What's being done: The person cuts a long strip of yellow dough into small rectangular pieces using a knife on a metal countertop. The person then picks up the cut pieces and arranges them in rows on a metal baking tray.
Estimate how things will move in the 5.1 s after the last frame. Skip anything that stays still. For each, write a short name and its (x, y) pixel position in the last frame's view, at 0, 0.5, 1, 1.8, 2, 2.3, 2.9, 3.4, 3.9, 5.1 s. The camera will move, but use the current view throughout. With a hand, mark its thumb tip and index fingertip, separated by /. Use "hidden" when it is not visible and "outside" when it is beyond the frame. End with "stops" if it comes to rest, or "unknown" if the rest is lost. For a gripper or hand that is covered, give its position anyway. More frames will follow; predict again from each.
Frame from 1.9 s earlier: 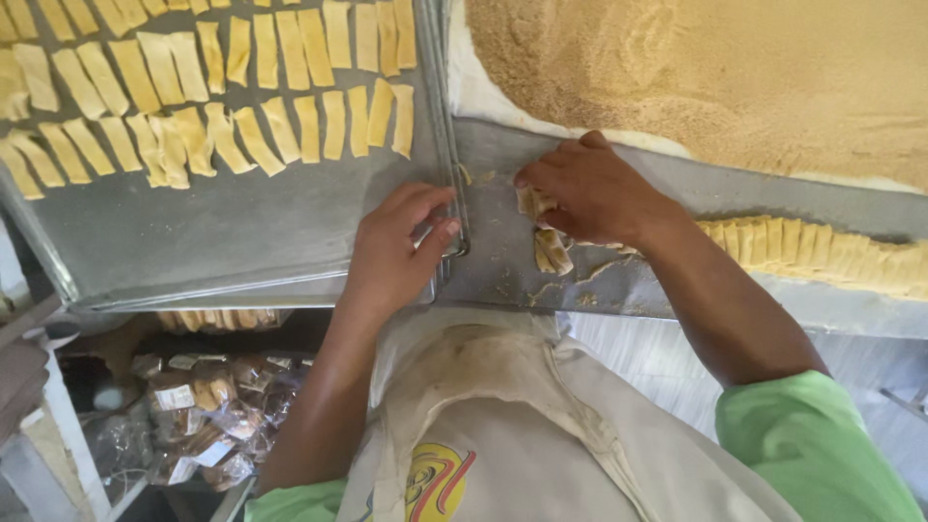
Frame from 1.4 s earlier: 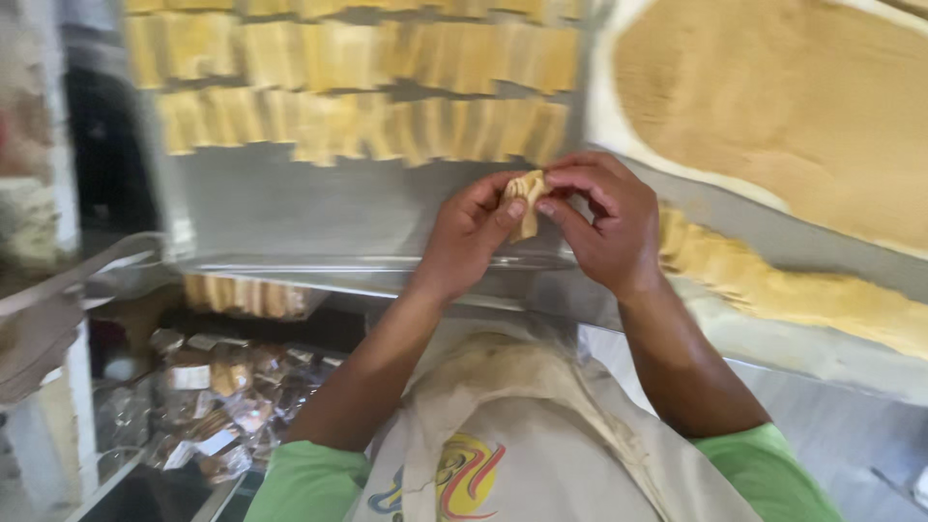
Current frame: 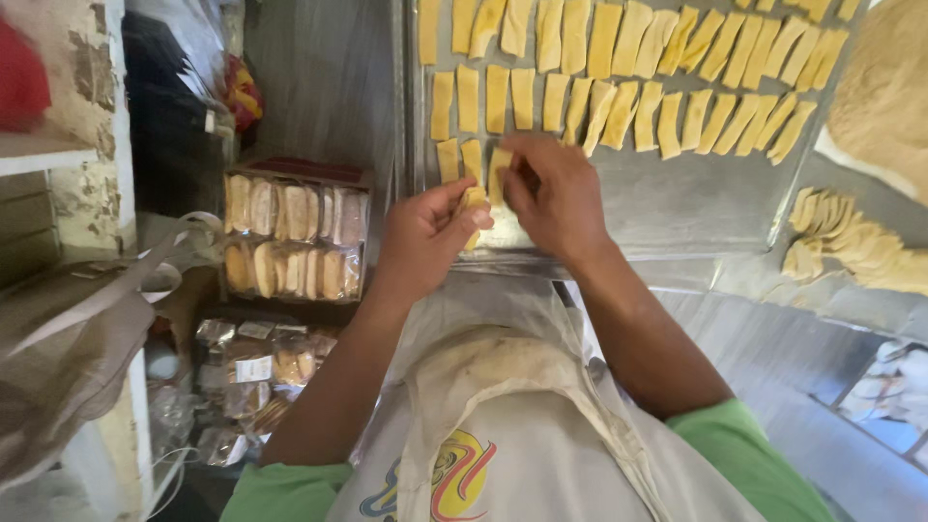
bunch of yellow dough pieces: (473, 210) (547, 186) (521, 182) stops
bunch of yellow dough pieces: hidden (878, 180) (878, 180) (881, 218) (882, 225) (882, 233) (889, 224) outside (653, 252) (606, 259)
left hand: (477, 210)/(476, 180) (540, 197)/(543, 177) (511, 187)/(514, 155) (549, 214)/(554, 178) (584, 222)/(588, 190) (735, 273)/(745, 245) (765, 245)/(762, 238) (838, 245)/(847, 196) (612, 237)/(606, 214) (598, 258)/(599, 228)
right hand: (498, 175)/(501, 148) (553, 199)/(553, 169) (541, 179)/(553, 143) (627, 198)/(640, 174) (762, 229)/(767, 201) (808, 245)/(802, 199) (805, 237)/(811, 222) (855, 232)/(871, 207) (651, 241)/(659, 224) (624, 232)/(634, 203)

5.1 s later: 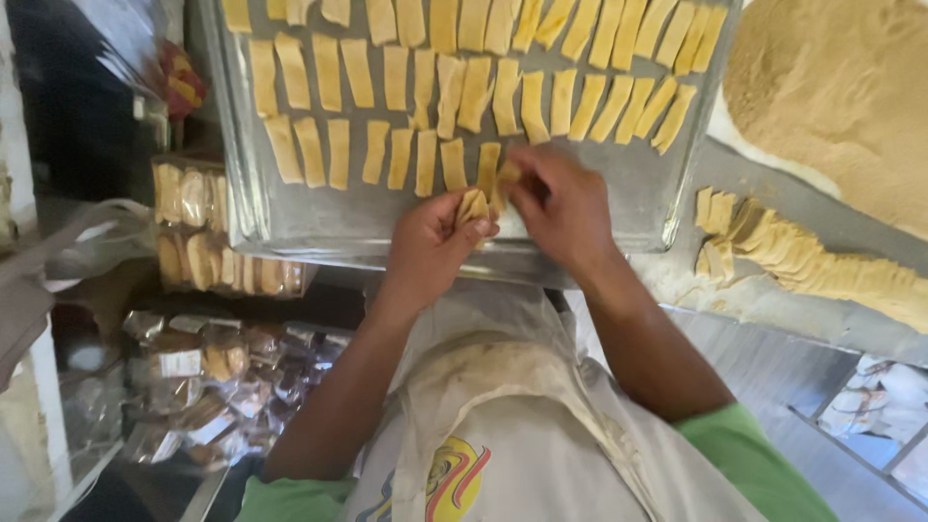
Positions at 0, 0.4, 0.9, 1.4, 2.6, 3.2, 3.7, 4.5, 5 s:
bunch of yellow dough pieces: (474, 207) (503, 199) (577, 197) (555, 145) stops
bunch of yellow dough pieces: (716, 212) (716, 212) (716, 212) (716, 212) hidden (634, 169) (646, 160) (551, 166) (449, 157)
left hand: (483, 215)/(490, 186) (494, 210)/(501, 191) (557, 211)/(566, 190) (619, 230)/(623, 198) (769, 193)/(761, 189) (646, 143)/(642, 112) (633, 173)/(638, 142) (572, 181)/(560, 175) (479, 172)/(484, 145)
right hand: (505, 185)/(512, 151) (514, 199)/(519, 172) (589, 184)/(601, 156) (676, 192)/(695, 166) (768, 198)/(771, 191) (730, 224)/(732, 206) (704, 153)/(714, 138) (641, 135)/(650, 104) (599, 146)/(595, 123)

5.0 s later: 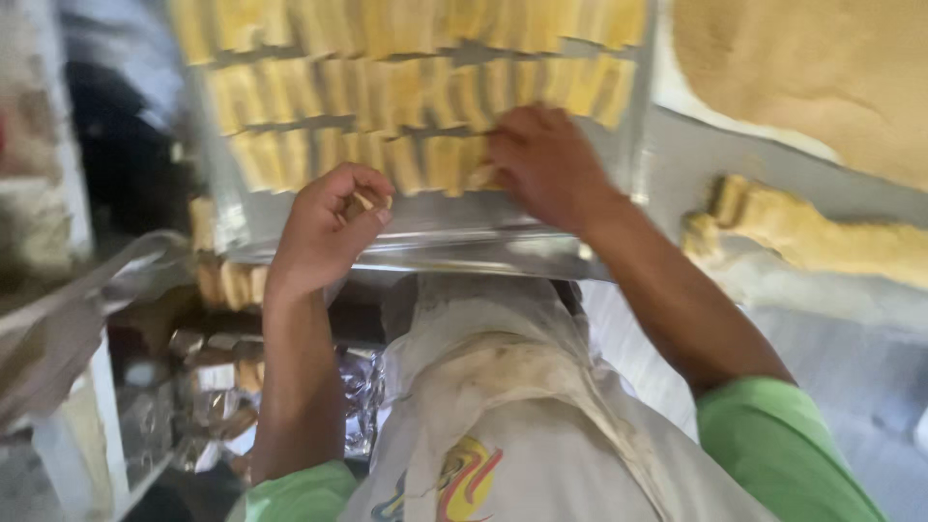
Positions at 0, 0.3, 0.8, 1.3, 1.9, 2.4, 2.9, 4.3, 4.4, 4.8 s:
bunch of yellow dough pieces: (365, 204) (293, 216) (430, 204) (561, 191) (548, 185) (566, 179) (578, 187) (620, 176) stops
left hand: (386, 217)/(387, 192) (294, 226)/(290, 205) (477, 181)/(484, 158) (566, 179)/(569, 152) (545, 190)/(547, 179) (571, 202)/(565, 180) (587, 217)/(589, 209) (276, 214)/(258, 205) (279, 210)/(266, 206) (299, 238)/(292, 221)
right hand: (505, 178)/(494, 159) (583, 164)/(596, 143) (602, 236)/(619, 208) (632, 219)/(636, 206) (583, 204)/(576, 181) (592, 181)/(587, 173) (605, 214)/(602, 201) (388, 243)/(380, 222) (370, 242)/(359, 219) (373, 227)/(368, 211)

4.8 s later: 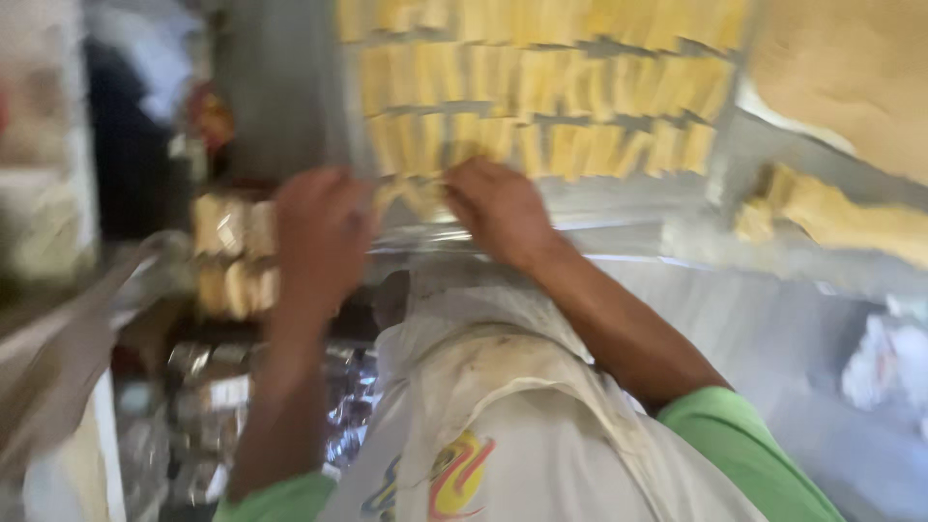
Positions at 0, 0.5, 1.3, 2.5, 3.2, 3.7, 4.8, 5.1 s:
bunch of yellow dough pieces: (754, 220) (798, 215) (829, 268) (436, 284) (446, 286) (558, 218) stops
bunch of yellow dough pieces: hidden hidden hidden (715, 221) (715, 221) (715, 221) (709, 246) (588, 238)
left hand: (375, 215)/(368, 198) (396, 247)/(382, 253) (697, 238)/(697, 210) (457, 277)/(459, 255) (420, 252)/(416, 241) (513, 220)/(509, 223) (682, 247)/(678, 233) (576, 236)/(567, 234)
right hand: (448, 199)/(444, 183) (753, 211)/(736, 188) (718, 245)/(735, 217) (460, 245)/(446, 227) (510, 270)/(511, 267) (606, 211)/(606, 196) (698, 236)/(714, 226) (600, 228)/(608, 222)

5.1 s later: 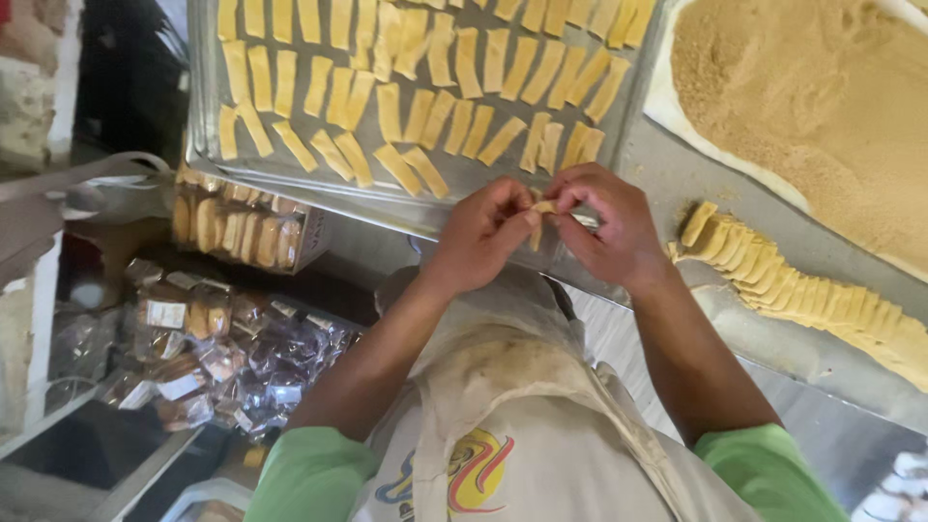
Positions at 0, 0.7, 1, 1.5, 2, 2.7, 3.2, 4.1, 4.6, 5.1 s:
metal baking tray with rows of dough strips: (420, 61) (420, 61) (420, 61) (420, 61) (420, 61) (420, 61) (420, 61) (420, 61) (420, 61) (483, 3)
bunch of yellow dough pieces: (539, 215) (555, 195) (570, 204) (506, 191) stops
bunch of yellow dough pieces: (700, 226) (700, 226) (700, 226) (700, 226) (758, 228) (576, 168) (610, 205) (592, 237) (590, 200) (590, 200)
left hand: (534, 217)/(527, 215) (449, 180)/(447, 177) (488, 210)/(489, 200) (688, 275)/(690, 262) (584, 239)/(586, 223) (573, 175)/(574, 144) (597, 218)/(603, 192) (575, 245)/(575, 216) (508, 219)/(510, 195) (223, 91)/(221, 92)
right hand: (560, 216)/(566, 208) (568, 209)/(566, 195) (580, 206)/(579, 189) (742, 278)/(745, 268) (715, 223)/(714, 210) (633, 222)/(633, 211) (619, 222)/(625, 194) (602, 206)/(598, 185) (626, 200)/(629, 174) (669, 176)/(689, 137)

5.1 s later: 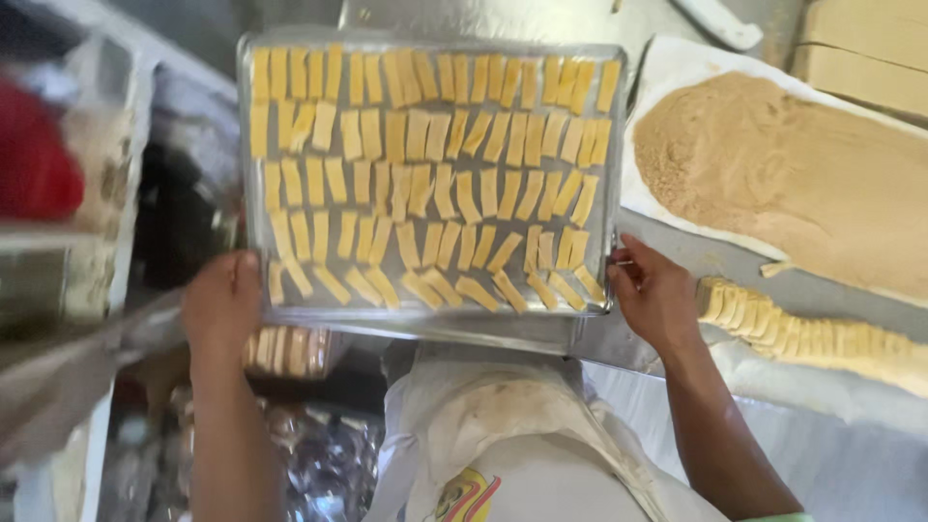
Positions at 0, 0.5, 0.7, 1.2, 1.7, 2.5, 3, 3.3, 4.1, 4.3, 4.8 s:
metal baking tray with rows of dough strips: (432, 181) (414, 176) (394, 199) (460, 118) outside outside outside (530, 24) hidden hidden hidden
white-handled knife: (713, 19) (713, 19) (713, 19) (713, 19) (713, 19) outside hidden hidden hidden hidden hidden
bunch of yellow dough pieces: (719, 302) (719, 302) (719, 302) (719, 302) (719, 302) (719, 302) (719, 302) (719, 302) (693, 282) (681, 279) (490, 248)
left hand: (250, 265)/(248, 264) (252, 259)/(250, 263) (234, 258)/(250, 270) (285, 180)/(297, 194) outside outside outside unknown
right hand: (612, 274)/(620, 240) (612, 275)/(620, 259) (611, 278)/(616, 263) (668, 155)/(668, 165) outside outside outside (754, 230)/(758, 209) (667, 291)/(649, 260) (653, 294)/(632, 268) (508, 257)/(512, 236)

